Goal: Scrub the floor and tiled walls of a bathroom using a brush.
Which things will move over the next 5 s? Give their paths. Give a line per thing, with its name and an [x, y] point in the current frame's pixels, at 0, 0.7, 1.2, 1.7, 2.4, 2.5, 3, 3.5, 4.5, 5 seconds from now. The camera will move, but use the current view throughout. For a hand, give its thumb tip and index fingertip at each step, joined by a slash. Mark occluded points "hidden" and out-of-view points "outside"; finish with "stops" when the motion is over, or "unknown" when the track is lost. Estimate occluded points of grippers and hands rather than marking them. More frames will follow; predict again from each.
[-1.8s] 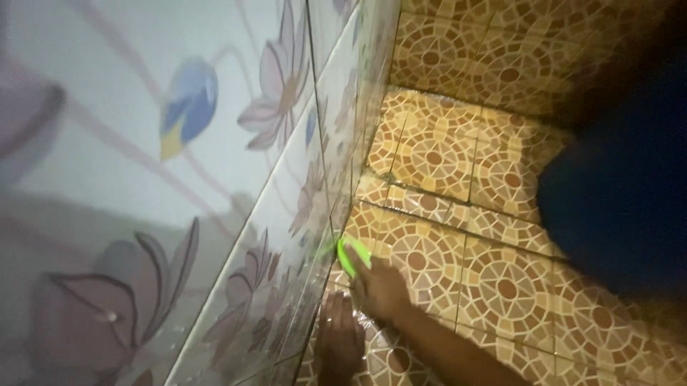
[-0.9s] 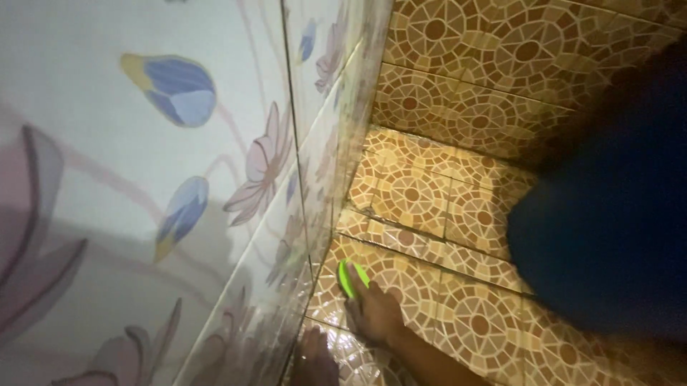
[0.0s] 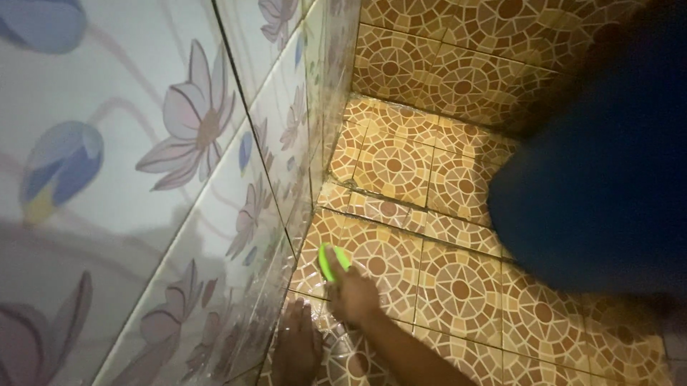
green scrub brush: [334, 262] [365, 263] [452, 256] [386, 235] [331, 251] [339, 225] [328, 236] [325, 253] [314, 312] [342, 207]
left hand: [315, 328]/[306, 306] [319, 331]/[308, 308] [316, 328]/[305, 306] [317, 326]/[308, 305] [318, 327]/[311, 307] [320, 328]/[312, 306] [326, 313]/[318, 293] [325, 321]/[321, 305] outside/[303, 360] [322, 372]/[310, 341]
right hand: [327, 282]/[335, 245] [356, 284]/[369, 250] [441, 268]/[458, 241] [383, 251]/[398, 219] [333, 271]/[326, 243] [337, 247]/[333, 216] [324, 254]/[324, 220] [324, 281]/[321, 244] [315, 341]/[307, 297] [341, 225]/[345, 192]

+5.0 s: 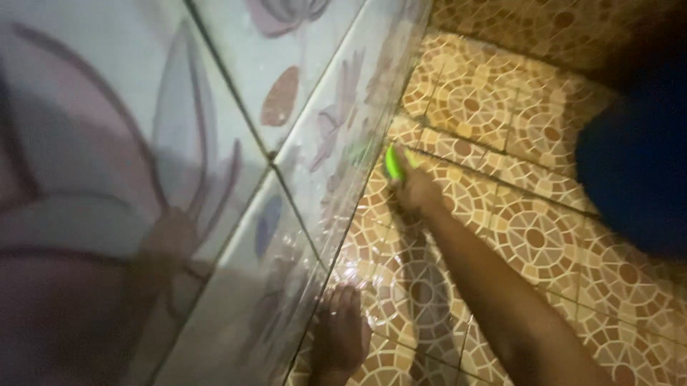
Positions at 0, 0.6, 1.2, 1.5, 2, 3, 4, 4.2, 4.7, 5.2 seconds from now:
green scrub brush: [394, 163] [371, 229] [348, 320] [380, 241] [413, 151] [401, 277] [400, 286] [406, 288] [545, 297] [408, 283]
left hand: [364, 323]/[356, 292] [365, 316]/[357, 291] [325, 349]/[325, 325] [357, 326]/[349, 299] [356, 308]/[351, 286] [374, 321]/[367, 290] [373, 318]/[370, 292] [369, 318]/[366, 291] [363, 332]/[359, 307] [355, 316]/[355, 285]
right hand: [391, 181]/[398, 148] [365, 257]/[367, 214] [351, 340]/[330, 309] [391, 271]/[375, 228] [410, 169]/[423, 132] [403, 303]/[402, 264] [399, 301]/[403, 262] [406, 308]/[410, 267] [534, 301]/[552, 287] [412, 314]/[411, 268]

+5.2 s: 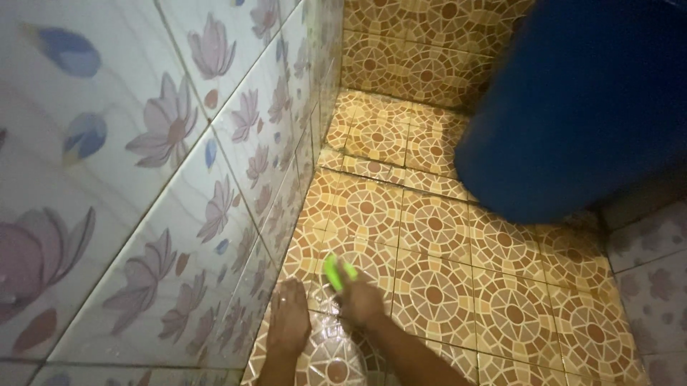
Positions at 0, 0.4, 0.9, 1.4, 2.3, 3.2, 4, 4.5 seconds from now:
green scrub brush: [338, 272] [459, 269] [317, 298] [471, 274] [378, 255] [327, 274] [382, 256] [388, 256]
left hand: [298, 309]/[297, 283] [295, 309]/[294, 297] [298, 306]/[298, 294] [293, 312]/[292, 299] [311, 312]/[306, 289] [311, 306]/[302, 286] [323, 309]/[306, 278] [323, 319]/[306, 280]
right hand: [344, 298]/[340, 260] [454, 283]/[470, 253] [320, 318]/[316, 282] [461, 292]/[478, 259] [380, 274]/[379, 243] [337, 294]/[329, 255] [382, 269]/[388, 247] [389, 275]/[396, 247]

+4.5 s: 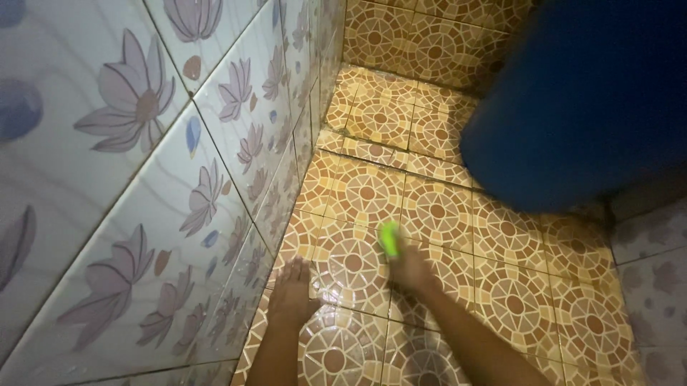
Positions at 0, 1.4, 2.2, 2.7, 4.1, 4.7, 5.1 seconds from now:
green scrub brush: [390, 239] [501, 264] [367, 243] [519, 278] [478, 247] [368, 244] [525, 279]
left hand: [320, 300]/[304, 260] [331, 309]/[303, 266] [353, 295]/[336, 264] [344, 308]/[334, 271] [340, 303]/[331, 269] [336, 309]/[328, 272] [332, 290]/[321, 260]
right hand: [390, 259]/[399, 230] [490, 274]/[517, 250] [363, 262]/[373, 228] [507, 285]/[536, 264] [469, 258]/[488, 237] [364, 261]/[371, 228] [515, 286]/[542, 265]

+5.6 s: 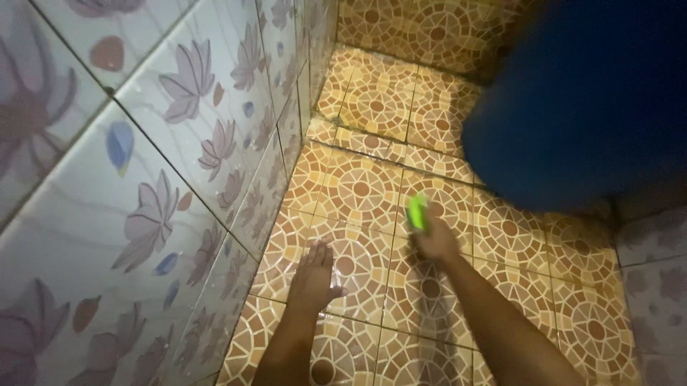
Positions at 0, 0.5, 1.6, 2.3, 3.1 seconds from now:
green scrub brush: [418, 212] [389, 219] [319, 201] [521, 263] [374, 255]
right hand: [413, 223]/[422, 204] [387, 233]/[396, 204] [321, 215]/[324, 181] [505, 270]/[530, 242] [377, 277]/[379, 238]

